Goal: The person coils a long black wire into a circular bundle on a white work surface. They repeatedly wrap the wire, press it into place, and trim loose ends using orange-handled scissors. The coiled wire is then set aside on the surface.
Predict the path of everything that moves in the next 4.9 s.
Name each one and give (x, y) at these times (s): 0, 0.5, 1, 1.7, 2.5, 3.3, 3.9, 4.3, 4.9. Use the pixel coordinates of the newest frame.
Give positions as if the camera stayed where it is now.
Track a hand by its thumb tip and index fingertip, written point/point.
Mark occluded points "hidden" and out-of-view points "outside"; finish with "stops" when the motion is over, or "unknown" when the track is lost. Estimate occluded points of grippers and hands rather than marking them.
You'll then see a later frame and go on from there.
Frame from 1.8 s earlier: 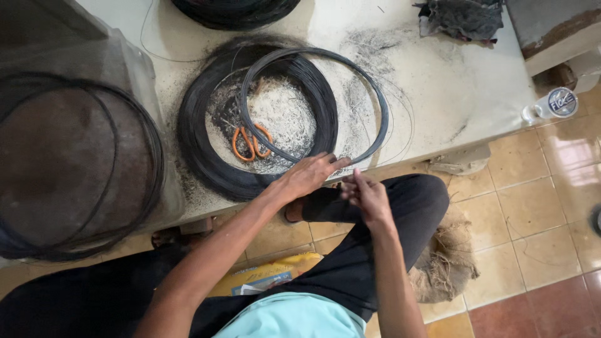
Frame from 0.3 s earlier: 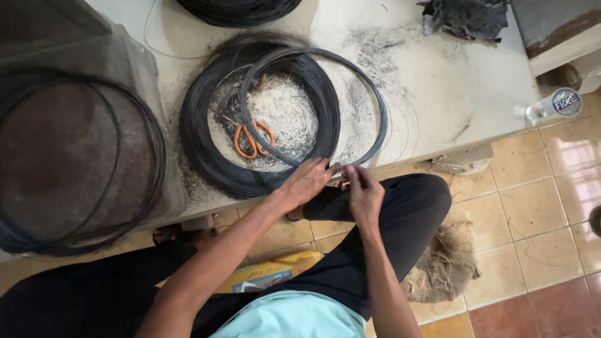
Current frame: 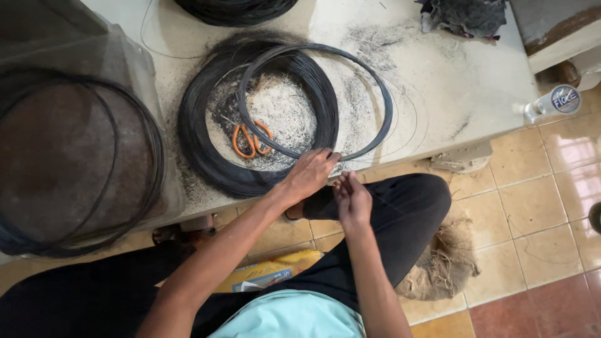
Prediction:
left hand: (329, 171)/(338, 160) (336, 164)/(339, 154) (337, 170)/(337, 167) (329, 167)/(340, 168) (333, 166)/(341, 166) (337, 177)/(346, 165) (339, 161)/(347, 158) (339, 167)/(345, 161) (310, 152)/(308, 156)
right hand: (351, 172)/(343, 173) (338, 146)/(339, 146) (350, 166)/(345, 154) (355, 159)/(353, 157) (354, 153)/(345, 145) (348, 155)/(353, 152) (332, 176)/(337, 171) (333, 166)/(333, 160) (325, 158)/(327, 147)

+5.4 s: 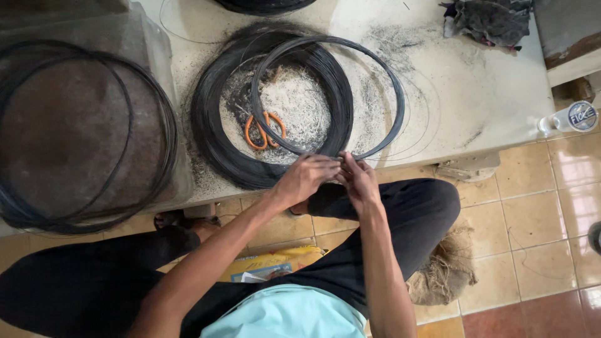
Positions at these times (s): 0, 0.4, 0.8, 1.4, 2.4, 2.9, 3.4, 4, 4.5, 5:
thin black wire coil: (328, 99) (324, 99) (326, 101) (326, 103) (326, 103) (325, 105) (321, 106) (318, 107) (316, 110) (324, 113)
left hand: (333, 174)/(340, 174) (332, 176)/(332, 163) (316, 163)/(324, 157) (315, 171)/(333, 157) (315, 167)/(323, 162) (323, 182)/(331, 165) (322, 176)/(325, 172) (318, 173)/(318, 173) (311, 175)/(317, 170) (258, 115)/(230, 115)
right hand: (346, 152)/(344, 157) (334, 155)/(337, 156) (331, 158)/(335, 158) (338, 160)/(342, 161) (335, 162)/(337, 161) (336, 162)/(338, 161) (335, 167)/(336, 166) (331, 166)/(334, 165) (364, 155)/(359, 157) (387, 145)/(384, 144)

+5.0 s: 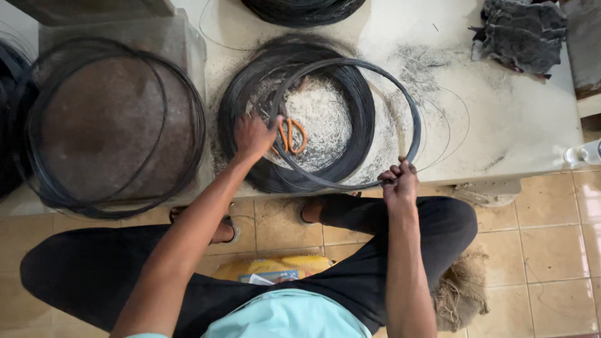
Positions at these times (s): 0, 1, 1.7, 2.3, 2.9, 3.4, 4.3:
thin black wire coil: (347, 123) (384, 115) (258, 123) (83, 143) (70, 127) (103, 131) (107, 131)
left hand: (284, 120)/(256, 118) (296, 128)/(262, 106) (156, 170)/(136, 144) (20, 205)/outside (3, 204)/outside (34, 185)/outside (200, 210)/(200, 192)
right hand: (407, 160)/(403, 159) (476, 159)/(470, 154) (366, 123)/(370, 133) (154, 131)/(181, 110) (161, 123)/(178, 105) (188, 118)/(197, 111) (235, 171)/(255, 155)

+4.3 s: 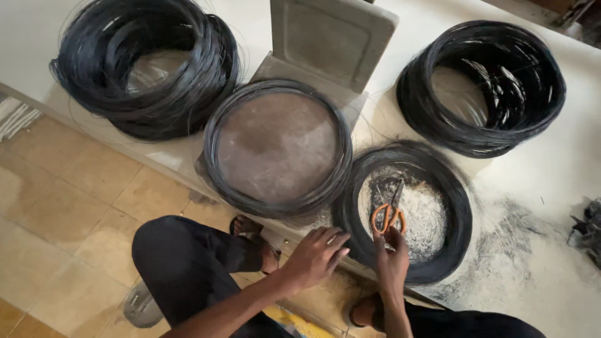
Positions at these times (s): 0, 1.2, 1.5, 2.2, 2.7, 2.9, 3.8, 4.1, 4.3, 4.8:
orange-handled scissors: (391, 212) (391, 212) (391, 212) (391, 212) (391, 212) (391, 212) (391, 212) (391, 212) (390, 211) (485, 263)
left hand: (346, 250)/(348, 235) (346, 270)/(349, 250) (346, 268)/(350, 249) (386, 250)/(384, 232) (389, 272)/(396, 263) (392, 275)/(395, 264) (395, 279)/(398, 276) (384, 278)/(396, 269) (378, 245)/(384, 230) (381, 249)/(377, 234)
right hand: (378, 233)/(389, 227) (376, 263)/(381, 255) (376, 263)/(382, 256) (428, 274)/(433, 264) (435, 259)/(445, 267) (439, 259)/(452, 265) (449, 252)/(454, 252) (388, 223)/(395, 228) (379, 222)/(391, 225) (470, 271)/(480, 282)

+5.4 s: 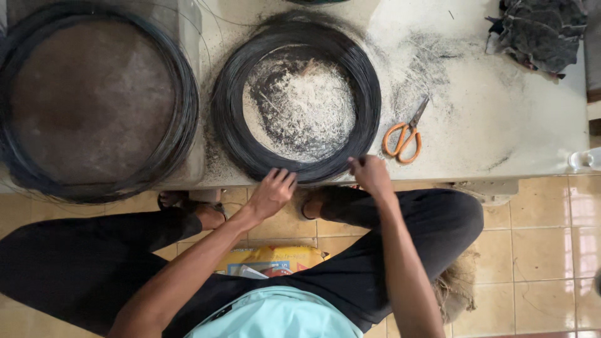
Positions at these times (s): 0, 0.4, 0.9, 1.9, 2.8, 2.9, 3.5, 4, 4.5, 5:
thick black wire coil: (297, 103) (297, 103) (297, 102) (314, 105) stops
left hand: (293, 186)/(294, 182) (292, 187)/(293, 181) (294, 180)/(297, 170) (239, 115)/(235, 118) (242, 92)/(233, 89) (252, 95)/(242, 91) (239, 78)/(234, 75) (242, 72)/(243, 68) (257, 79)/(250, 67) (319, 188)/(323, 180)
right hand: (351, 159)/(353, 169) (341, 152)/(350, 167) (353, 149)/(361, 161) (377, 123)/(383, 127) (377, 106)/(385, 109) (379, 104)/(386, 105) (382, 102)/(385, 100) (381, 103)/(384, 101) (383, 106)/(386, 103) (372, 149)/(379, 161)

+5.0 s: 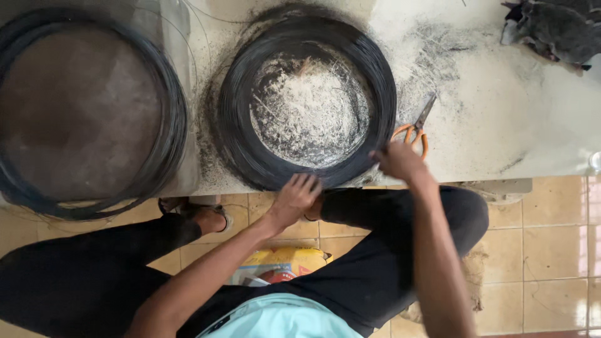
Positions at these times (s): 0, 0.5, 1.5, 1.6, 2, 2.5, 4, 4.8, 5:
left hand: (316, 194)/(320, 185) (323, 203)/(323, 186) (243, 144)/(241, 153) (239, 144)/(239, 154) (238, 144)/(234, 137) (258, 150)/(259, 147) (307, 178)/(307, 175) (309, 176)/(322, 166) (306, 178)/(318, 168)
right hand: (371, 154)/(379, 166) (350, 173)/(346, 182) (360, 168)/(367, 182) (355, 162)/(370, 167) (342, 165)/(361, 167) (301, 161)/(299, 151) (350, 159)/(360, 176) (369, 147)/(377, 155) (370, 146)/(377, 153)

